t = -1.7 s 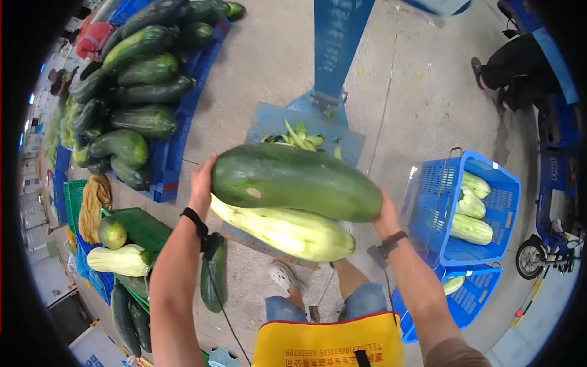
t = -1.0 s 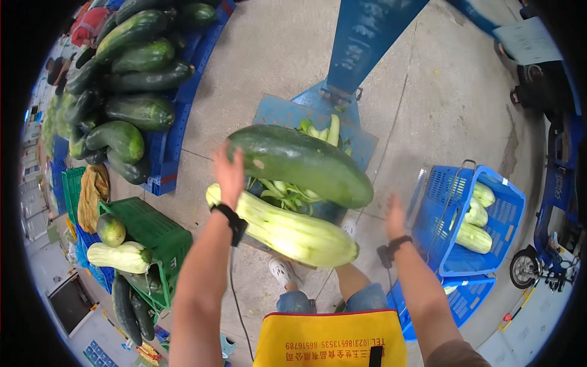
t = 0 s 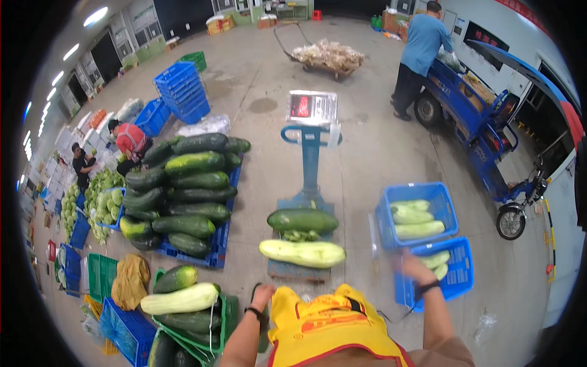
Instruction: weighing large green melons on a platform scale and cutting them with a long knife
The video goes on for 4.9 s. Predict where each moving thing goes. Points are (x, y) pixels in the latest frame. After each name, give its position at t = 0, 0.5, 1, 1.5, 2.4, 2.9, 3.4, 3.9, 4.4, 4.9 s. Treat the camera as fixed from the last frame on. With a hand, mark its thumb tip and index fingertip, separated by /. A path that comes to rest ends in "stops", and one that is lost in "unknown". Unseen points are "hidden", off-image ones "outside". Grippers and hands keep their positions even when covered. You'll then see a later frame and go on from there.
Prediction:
left hand: (275, 290)/(273, 290) (327, 284)/(327, 277) (335, 292)/(332, 292) (317, 279)/(314, 283) (341, 239)/(338, 239) (281, 317)/(281, 323) (278, 313)/(281, 316) (242, 273)/(244, 276) (270, 272)/(269, 276) (257, 219)/(255, 222)
right hand: (418, 252)/(410, 254) (329, 305)/(325, 298) (327, 312)/(326, 310) (318, 300)/(313, 300) (342, 240)/(334, 248) (368, 204)/(368, 200) (354, 213)/(353, 203) (338, 227)/(336, 232) (364, 234)/(365, 228) (358, 221)/(362, 227)

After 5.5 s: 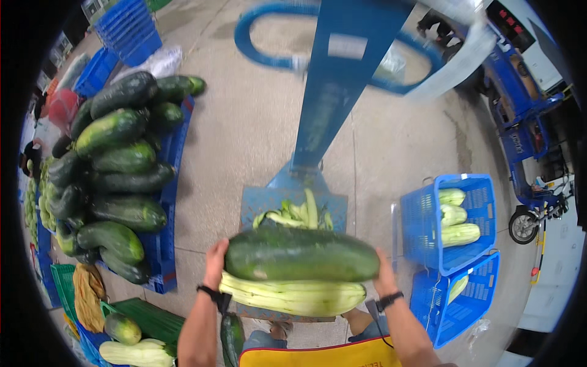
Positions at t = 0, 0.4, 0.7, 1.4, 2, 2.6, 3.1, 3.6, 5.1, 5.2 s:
stout green melon with a pale spot: (301, 256) (320, 356) outside outside outside stops
long slender dark green melon: (232, 339) (232, 339) (232, 339) (232, 339) (232, 339) (245, 353) outside (297, 309) (300, 273) (300, 273)
left hand: (225, 241)/(231, 242) (234, 344)/(238, 344) outside outside outside outside outside (199, 299)/(202, 292) outside outside
right hand: (379, 249)/(369, 250) (403, 330)/(393, 334) (365, 342)/(362, 348) (268, 357)/(277, 356) (241, 343)/(249, 334) (237, 312)/(246, 306) (354, 356)/(355, 355) (391, 275)/(382, 275) outside (397, 365)/(404, 350)

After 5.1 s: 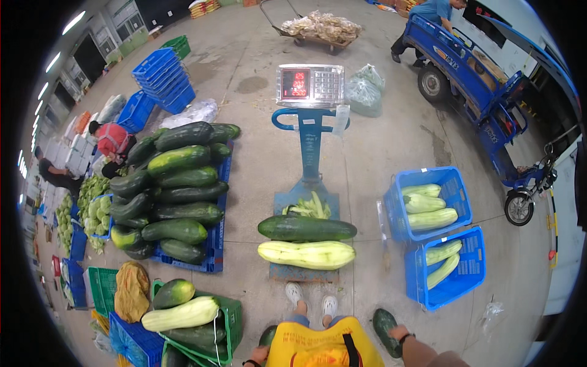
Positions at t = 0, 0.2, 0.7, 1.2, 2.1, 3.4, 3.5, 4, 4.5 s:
long slender dark green melon: (306, 228) (306, 228) (306, 228) (306, 228) (309, 233) (319, 337) (328, 342) (326, 332) (309, 319)
left hand: (269, 346)/(270, 351) (268, 338)/(269, 342) (255, 327)/(257, 328) (233, 274)/(232, 277) (250, 229)/(255, 231) (253, 292)/(257, 296) (268, 297)/(270, 301) (258, 309)/(262, 313) (252, 305)/(253, 309)
right hand: (386, 338)/(385, 335) (382, 307)/(389, 298) (373, 326)/(377, 320) (402, 309)/(404, 309) (368, 229)/(365, 235) (377, 354)/(370, 357) (385, 359)/(378, 364) (390, 329)/(385, 334) (361, 309)/(359, 314)

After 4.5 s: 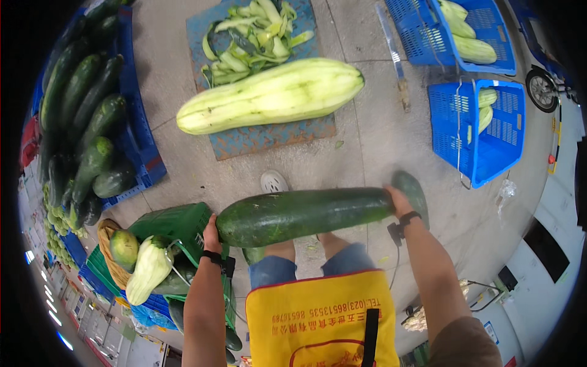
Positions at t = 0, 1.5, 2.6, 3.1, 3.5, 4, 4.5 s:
long slender dark green melon: (305, 216) (294, 179) stops
left hand: (213, 214)/(219, 216) (238, 330)/(240, 331) (258, 325)/(256, 319) (248, 318)/(251, 315) (244, 318)/(244, 312) (182, 257)/(185, 249) (230, 193)/(233, 194)
right hand: (386, 183)/(381, 189) (383, 303)/(383, 302) (377, 310)/(378, 304) (389, 314)/(386, 316) (418, 273)/(425, 253) (452, 232)/(458, 207) (361, 151)/(367, 155)

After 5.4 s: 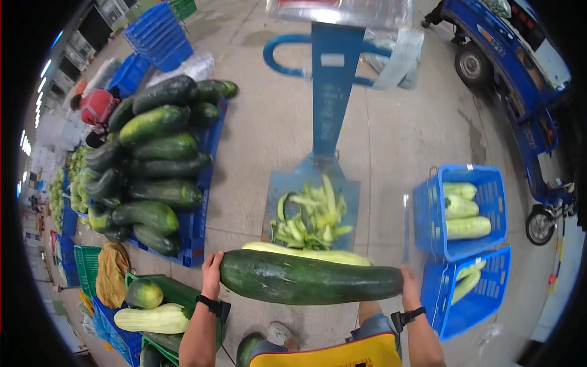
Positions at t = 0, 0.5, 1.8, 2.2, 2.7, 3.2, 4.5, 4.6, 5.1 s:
long slender dark green melon: (311, 279) (321, 242) (305, 222) stops
left hand: (220, 253)/(224, 255) (234, 222)/(237, 226) (221, 264)/(217, 264) (213, 321)/(214, 323) (206, 296)/(207, 294) (199, 327)/(199, 331) (200, 323)/(200, 329) (199, 323)/(200, 329) (197, 319)/(199, 324)
right hand: (404, 266)/(399, 268) (409, 225)/(405, 231) (401, 293)/(405, 293) (406, 346)/(406, 345) (393, 305)/(391, 301) (392, 315)/(401, 309) (392, 335)/(387, 337) (392, 336)/(387, 338) (389, 339)/(384, 341)

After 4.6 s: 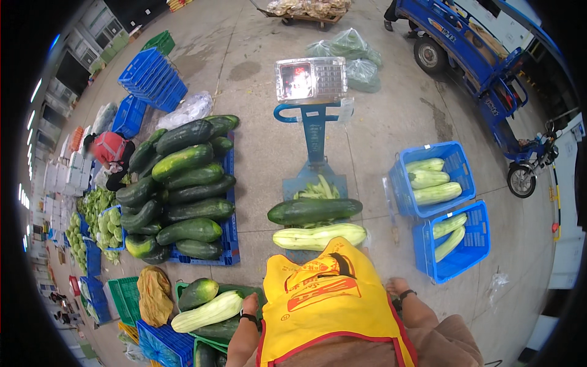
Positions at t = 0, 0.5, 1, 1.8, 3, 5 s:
long slender dark green melon: (315, 211) (315, 211) (315, 211) (315, 214) (316, 267) (317, 250)
left hand: (255, 293)/(256, 297) (254, 289)/(255, 293) (223, 246)/(221, 250) (262, 211)/(267, 216) (241, 275)/(250, 276) (251, 256)/(255, 259)
right hand: (390, 278)/(387, 281) (390, 283)/(387, 286) (431, 245)/(432, 250) (369, 198)/(367, 205) (375, 236)/(376, 241) (391, 222)/(389, 224)

